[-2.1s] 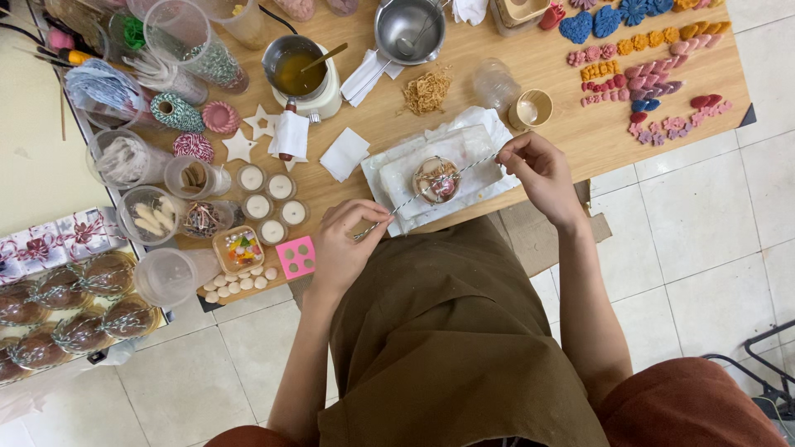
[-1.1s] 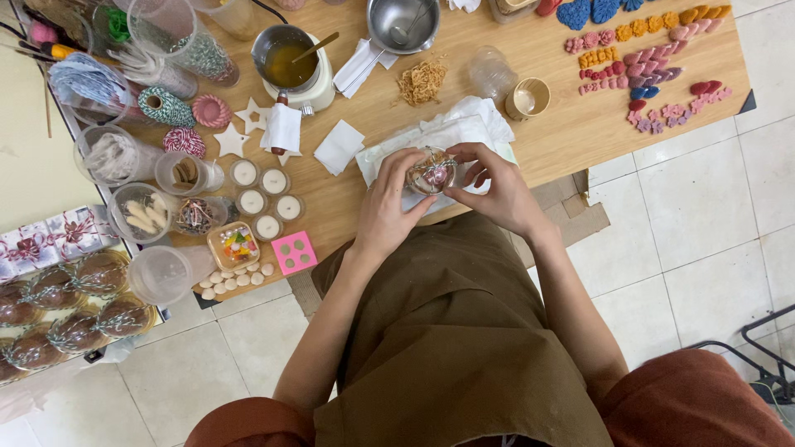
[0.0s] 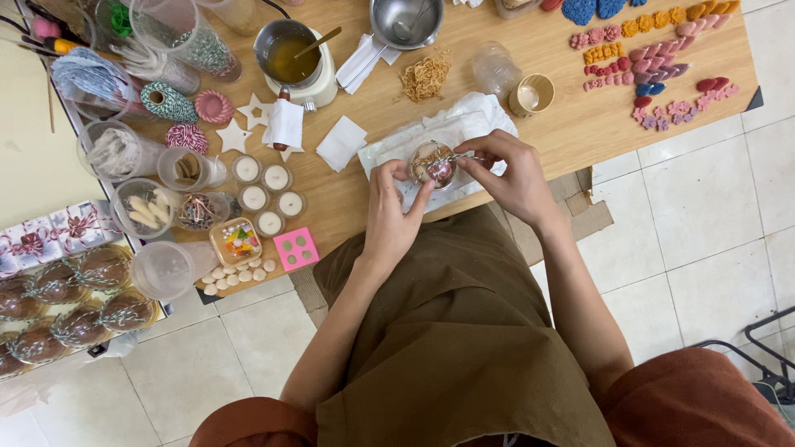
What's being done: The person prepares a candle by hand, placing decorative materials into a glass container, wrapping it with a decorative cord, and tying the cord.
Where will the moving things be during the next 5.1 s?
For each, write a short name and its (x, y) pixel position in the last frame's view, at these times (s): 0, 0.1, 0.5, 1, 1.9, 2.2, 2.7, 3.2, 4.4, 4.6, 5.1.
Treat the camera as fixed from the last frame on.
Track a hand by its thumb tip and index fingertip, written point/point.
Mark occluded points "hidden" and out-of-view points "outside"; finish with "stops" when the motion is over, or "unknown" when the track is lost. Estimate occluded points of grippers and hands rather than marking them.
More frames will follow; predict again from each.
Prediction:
left hand: (431, 183)/(402, 163) (429, 180)/(405, 171) (417, 177)/(416, 182) (415, 177)/(415, 181) (433, 162)/(439, 148) (435, 160)/(440, 152) (436, 159)/(438, 150) (446, 168)/(443, 152) (441, 159)/(438, 159) (441, 160)/(437, 161) (441, 165)/(438, 161)
right hand: (461, 164)/(459, 149) (459, 162)/(458, 150) (457, 158)/(460, 152) (463, 161)/(465, 151) (465, 155)/(457, 133) (456, 152)/(449, 134) (457, 150)/(448, 134) (453, 158)/(447, 146) (452, 148)/(452, 148) (454, 154)/(457, 154) (453, 170)/(456, 157)

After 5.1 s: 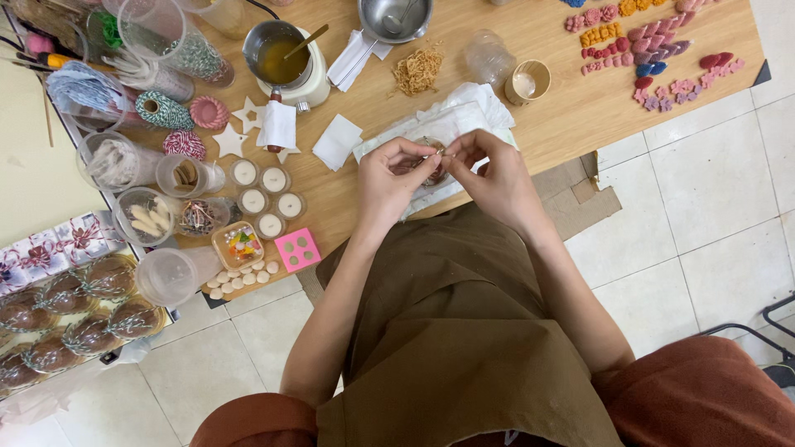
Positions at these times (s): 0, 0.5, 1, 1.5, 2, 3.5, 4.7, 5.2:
left hand: (436, 158)/(434, 154) (432, 164)/(429, 156) (429, 170)/(429, 159) (424, 175)/(421, 172) (416, 177)/(414, 177) (435, 173)/(423, 149) (443, 192)/(419, 145) (434, 191)/(423, 163)
right hand: (447, 163)/(451, 149) (440, 164)/(430, 141) (439, 154)/(439, 151) (452, 146)/(454, 142) (453, 143)/(456, 138) (449, 150)/(446, 140) (453, 153)/(451, 139) (453, 178)/(448, 157)

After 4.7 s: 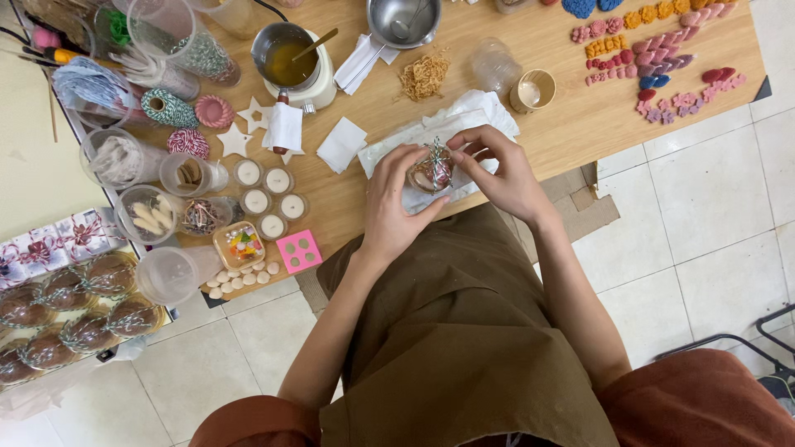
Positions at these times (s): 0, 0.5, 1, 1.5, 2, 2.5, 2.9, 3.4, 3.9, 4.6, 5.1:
round candle cup with clear dome lid: (431, 170) (431, 171) (432, 170) (429, 173) (426, 171) (235, 224) outside outside outside outside outside
green and white twisted cord: (437, 156) (438, 167) (438, 164) (435, 169) (433, 165) (238, 214) outside outside outside outside outside
left hand: (445, 197)/(423, 150) (436, 196)/(427, 167) (436, 206)/(403, 151) (444, 201)/(405, 143) (438, 200)/(387, 146) (252, 257)/(174, 230) outside outside outside outside outside
right hand: (456, 159)/(454, 145) (456, 183)/(452, 162) (463, 183)/(457, 148) (459, 184)/(454, 148) (450, 182)/(442, 148) (408, 208)/(389, 177) (368, 235)/(342, 214) (360, 236)/(334, 218) (361, 229)/(336, 210) (363, 229)/(341, 208) (355, 237)/(331, 217)

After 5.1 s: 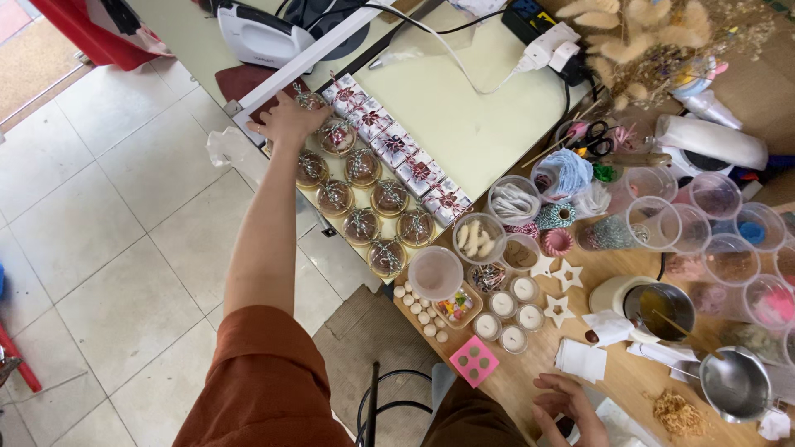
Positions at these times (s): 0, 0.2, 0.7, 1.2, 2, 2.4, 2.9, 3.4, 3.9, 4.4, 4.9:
stack of tan paper cups: outside outside outside outside outside outside outside outside outside outside (684, 441)
left hand: (331, 112)/(272, 88) (322, 104)/(283, 85) (609, 285)/(610, 266) outside outside outside outside outside outside outside/(716, 437) (713, 430)/(679, 402)
right hand: (536, 409)/(545, 379) (545, 408)/(553, 378) (597, 424)/(611, 395) outside outside outside outside outside outside outside outside

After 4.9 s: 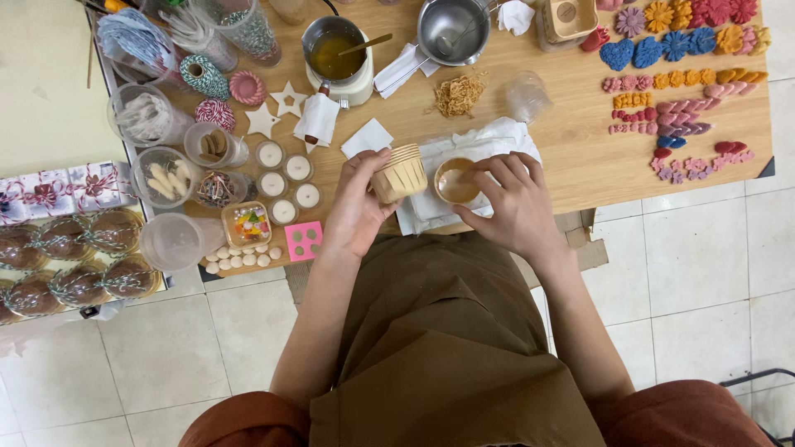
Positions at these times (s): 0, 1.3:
stack of tan paper cups: (400, 174) (584, 113)
single tan paper cup: (457, 181) (488, 189)
left hand: (383, 158)/(374, 150) (495, 208)/(467, 150)
right hand: (462, 205)/(470, 178) (566, 128)/(611, 86)

